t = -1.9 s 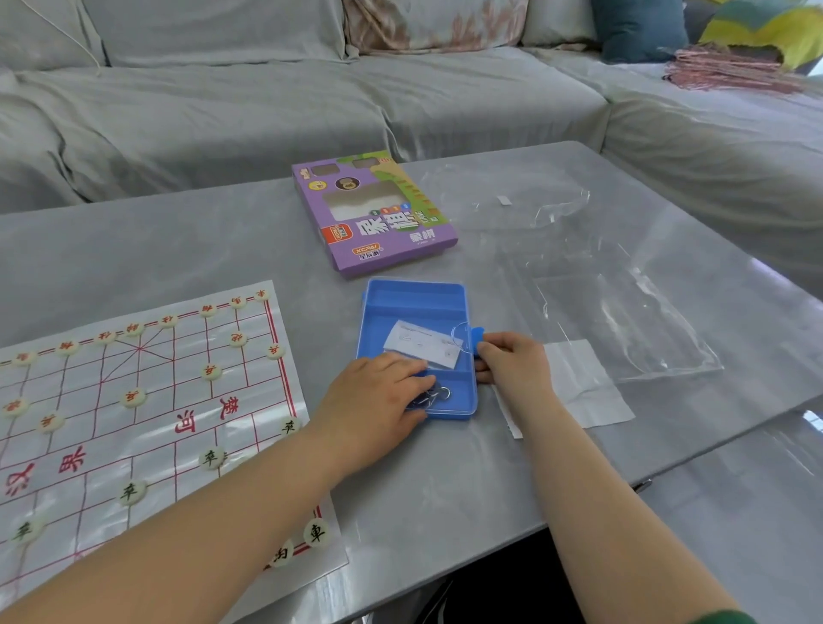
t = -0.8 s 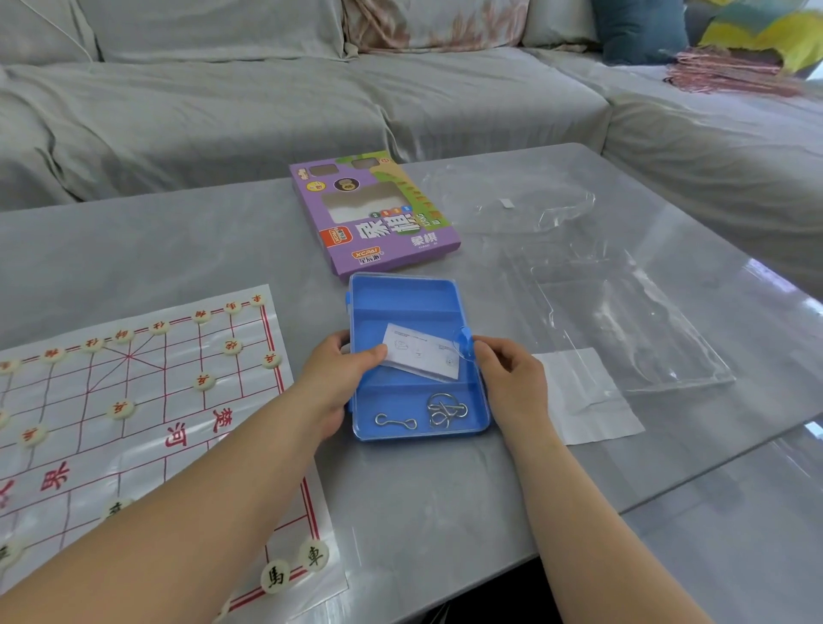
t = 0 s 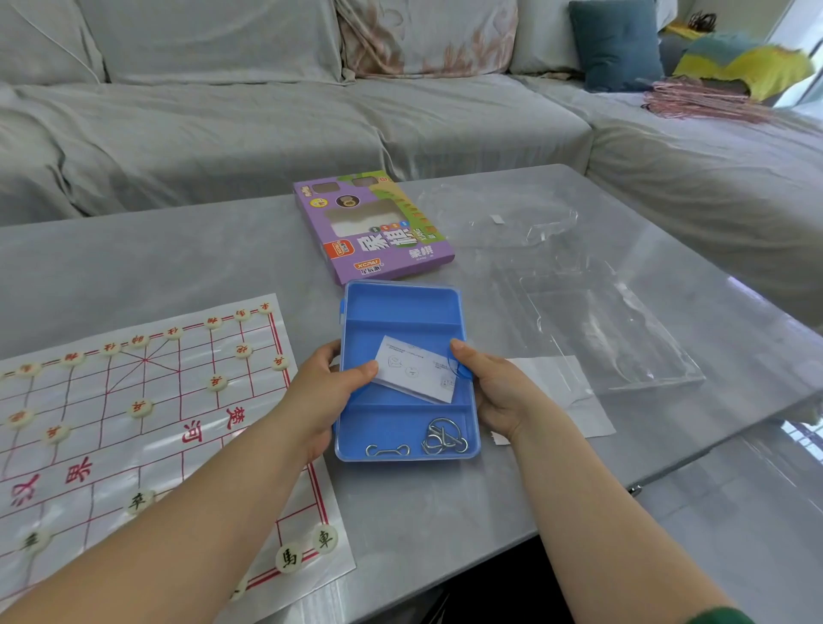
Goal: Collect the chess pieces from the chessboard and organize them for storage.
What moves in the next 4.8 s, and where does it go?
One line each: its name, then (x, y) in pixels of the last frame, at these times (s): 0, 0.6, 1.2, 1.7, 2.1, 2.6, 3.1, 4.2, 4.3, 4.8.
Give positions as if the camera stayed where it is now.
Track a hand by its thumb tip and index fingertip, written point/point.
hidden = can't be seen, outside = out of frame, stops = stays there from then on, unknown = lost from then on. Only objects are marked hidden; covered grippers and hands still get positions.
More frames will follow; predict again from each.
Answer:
blue plastic case: (406, 369) (413, 360) (618, 307) (590, 326) (591, 325) (549, 307) (430, 308) (500, 296) stops
clear plastic packaging tray: (593, 322) (593, 322) (593, 322) (583, 326) (581, 330) (544, 312) (430, 315) (503, 305) (508, 304) (509, 309)
left hand: (377, 356)/(365, 337) (383, 347)/(377, 335) (518, 322)/(501, 313) (540, 327)/(511, 310) (558, 331)/(551, 324) (518, 309)/(478, 288) (383, 295)/(385, 303) (373, 283)/(361, 241) (371, 278)/(356, 241) (358, 265)/(359, 247)
right hand: (442, 342)/(427, 352) (450, 338)/(434, 340) (647, 285)/(637, 294) (627, 294)/(615, 304) (617, 297)/(621, 285) (589, 280)/(593, 282) (498, 280)/(488, 289) (518, 322)/(523, 315) stops

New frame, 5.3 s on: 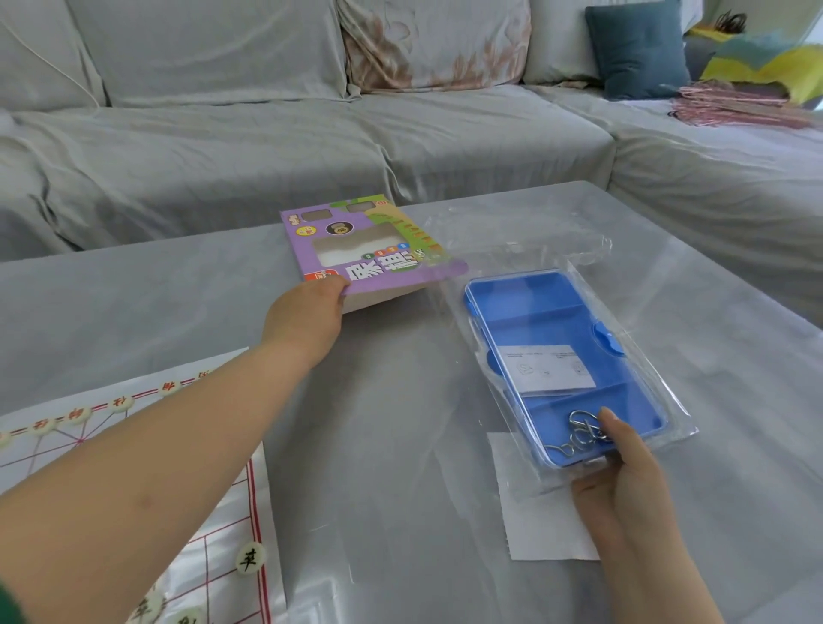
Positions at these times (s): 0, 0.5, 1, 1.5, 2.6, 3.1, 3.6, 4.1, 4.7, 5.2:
blue plastic case: (558, 363) (640, 395) (609, 415) (565, 421) (572, 433) (551, 429) (542, 423) (534, 412) (530, 424) (512, 417)
clear plastic packaging tray: (562, 367) (641, 397) (607, 419) (562, 427) (562, 440) (543, 434) (538, 429) (530, 418) (524, 432) (508, 425)
purple cardboard chess box: (363, 247) (400, 254) (416, 262) (417, 258) (408, 266) (406, 266) (407, 265) (406, 269) (384, 267) (382, 273)
left hand: (338, 286)/(344, 277) (392, 297)/(396, 285) (407, 295)/(405, 302) (410, 288)/(412, 287) (381, 308)/(390, 299) (371, 328)/(382, 313) (357, 332)/(376, 308) (369, 324)/(379, 309) (351, 307)/(356, 297) (365, 313)/(374, 321)
right hand: (585, 405)/(583, 382) (666, 446)/(667, 431) (639, 458)/(637, 429) (600, 464)/(604, 433) (623, 455)/(609, 427) (594, 458)/(586, 432) (582, 449)/(580, 425) (568, 437)/(580, 421) (576, 457)/(572, 426) (549, 441)/(558, 424)

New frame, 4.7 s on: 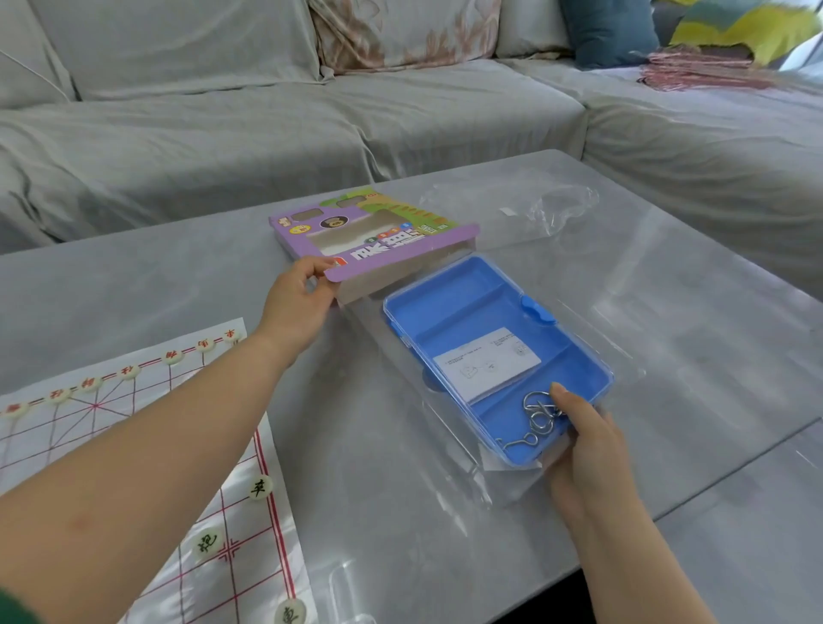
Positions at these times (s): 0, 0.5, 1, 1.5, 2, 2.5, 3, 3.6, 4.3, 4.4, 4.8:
blue plastic case: (492, 352) (477, 347) (461, 337) (456, 349) (447, 362) (440, 360) (433, 374) (423, 403) stops
clear plastic packaging tray: (490, 363) (476, 357) (459, 349) (454, 358) (444, 371) (436, 368) (431, 382) (425, 413) stops
purple cardboard chess box: (364, 237) (362, 242) (342, 251) (334, 253) (326, 260) (319, 253) (326, 250) (330, 267) (333, 267) (333, 267) (339, 266)
white paper tissue: (536, 419) (536, 419) (536, 419) (536, 419) (536, 419) (536, 419) (536, 419) (605, 394) (600, 381) stops
left hand: (334, 269)/(338, 261) (347, 273)/(355, 279) (350, 303)/(364, 287) (406, 290)/(384, 242) (434, 276)/(399, 273) (415, 252)/(402, 267) (402, 249)/(395, 273) (414, 267)/(423, 266) (408, 270)/(421, 268) (407, 270)/(419, 267) (417, 282)/(429, 277)
right hand: (537, 381)/(535, 360) (514, 370)/(522, 358) (495, 352)/(507, 347) (488, 366)/(508, 366) (466, 376)/(491, 369) (464, 380)/(485, 372) (456, 402)/(482, 378) (515, 408)/(551, 377) (428, 284)/(437, 299) (428, 284)/(431, 300) (449, 294)/(442, 308)

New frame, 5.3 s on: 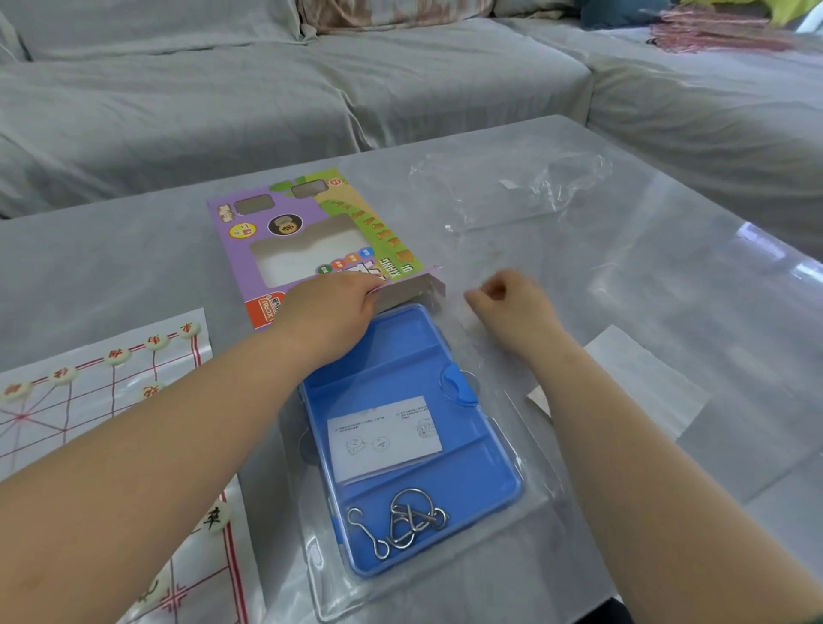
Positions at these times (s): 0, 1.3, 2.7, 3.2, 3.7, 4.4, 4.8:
blue plastic case: (401, 430) (376, 415) (373, 413) (369, 410) (364, 407) (357, 405) (354, 406)
clear plastic packaging tray: (405, 439) (380, 424) (377, 422) (373, 419) (366, 415) (360, 413) (357, 414)
purple cardboard chess box: (316, 248) (318, 240) (315, 237) (314, 235) (314, 228) stops
left hand: (377, 278)/(382, 272) (365, 269)/(378, 257) (366, 265)/(376, 258) (362, 261)/(369, 257) (382, 243)/(389, 250) (381, 254)/(393, 255) (379, 250)/(390, 249)
right hand: (466, 289)/(471, 292) (413, 306)/(407, 288) (421, 310)/(418, 267) (416, 300)/(412, 263) (424, 305)/(415, 266) (414, 305)/(406, 265) (411, 304)/(402, 275)

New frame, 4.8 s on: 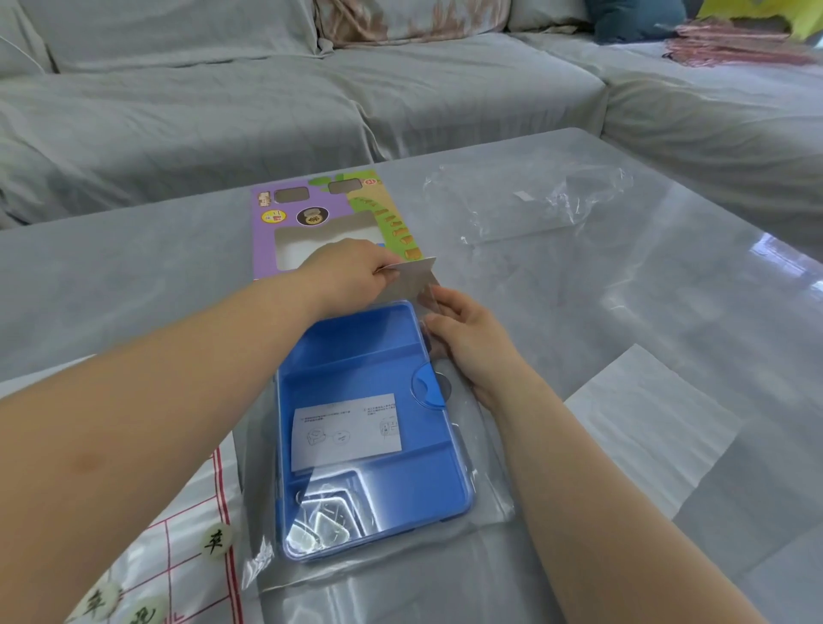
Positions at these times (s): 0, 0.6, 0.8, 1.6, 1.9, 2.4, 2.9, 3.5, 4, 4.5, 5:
blue plastic case: (365, 425) (373, 418) (375, 412) (378, 408) (370, 410) (360, 389) (349, 390) (338, 393) (309, 401) (254, 392) (254, 392)
clear plastic packaging tray: (368, 432) (376, 425) (379, 420) (381, 416) (372, 420) (363, 400) (353, 399) (344, 403) (319, 409) (266, 400) (266, 400)
purple cardboard chess box: (332, 237) (334, 238) (334, 234) (327, 235) (318, 238) (320, 236) (311, 237) (312, 236) (316, 236) (300, 221) (300, 226)
left hand: (394, 262)/(405, 261) (395, 268)/(411, 264) (391, 268)/(411, 267) (374, 295)/(382, 262) (341, 295)/(360, 264) (341, 283)/(360, 266) (279, 298)/(279, 249) (249, 298)/(253, 297) (242, 305)/(254, 280) (255, 328)/(247, 287) (266, 280)/(272, 282)
right hand: (426, 319)/(416, 288) (427, 316)/(416, 274) (428, 319)/(411, 275) (418, 305)/(438, 294) (380, 413)/(390, 345) (387, 497)/(372, 440) (388, 487)/(371, 427) (388, 484)/(371, 426) (354, 495)/(349, 408) (286, 267)/(284, 263) (287, 260)/(287, 257)

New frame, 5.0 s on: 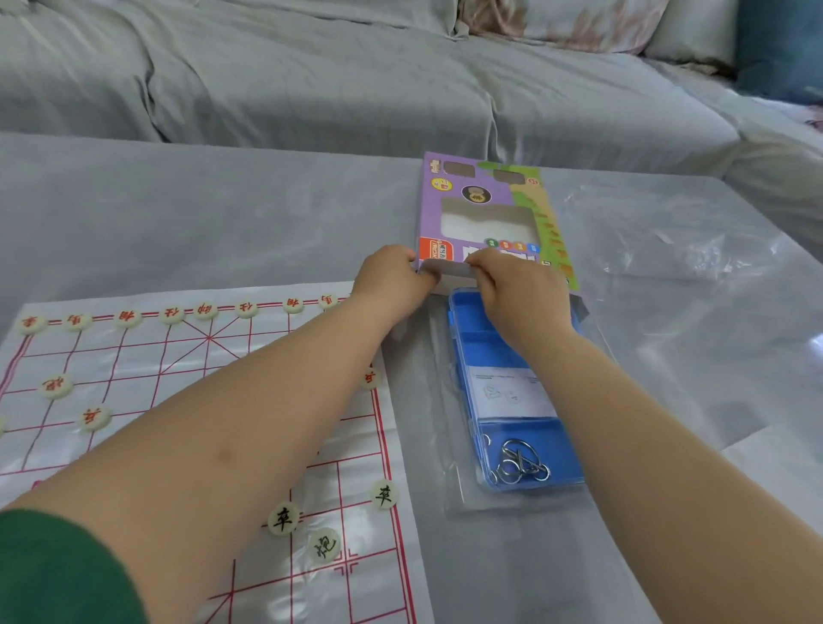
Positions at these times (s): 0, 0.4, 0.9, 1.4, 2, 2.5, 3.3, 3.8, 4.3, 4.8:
blue plastic case: (513, 383) (513, 383) (574, 423) (539, 407) (556, 421) (545, 399) (514, 389) (543, 395) (540, 380) (512, 282)
clear plastic packaging tray: (514, 392) (514, 392) (575, 432) (543, 416) (557, 432) (546, 411) (515, 400) (544, 408) (540, 391) hidden
purple cardboard chess box: (490, 221) (503, 231) (504, 244) (506, 244) (517, 253) (500, 243) (506, 245) (503, 253) (509, 261) (525, 281)
left hand: (439, 263)/(434, 264) (446, 276)/(449, 261) (441, 293)/(443, 285) (454, 298)/(453, 285) (494, 318)/(503, 296) (488, 307)/(490, 290) (568, 295)/(555, 299) (541, 320)/(538, 302) (548, 320)/(547, 307) (582, 355)/(579, 333)
right hand: (477, 252)/(465, 246) (477, 276)/(471, 270) (479, 548)/(463, 468) (472, 361)/(473, 309) (541, 542)/(531, 470) (548, 476)/(531, 416) (596, 347)/(588, 321) (575, 412)/(615, 342) (552, 468)/(616, 344) (548, 353)/(632, 305)

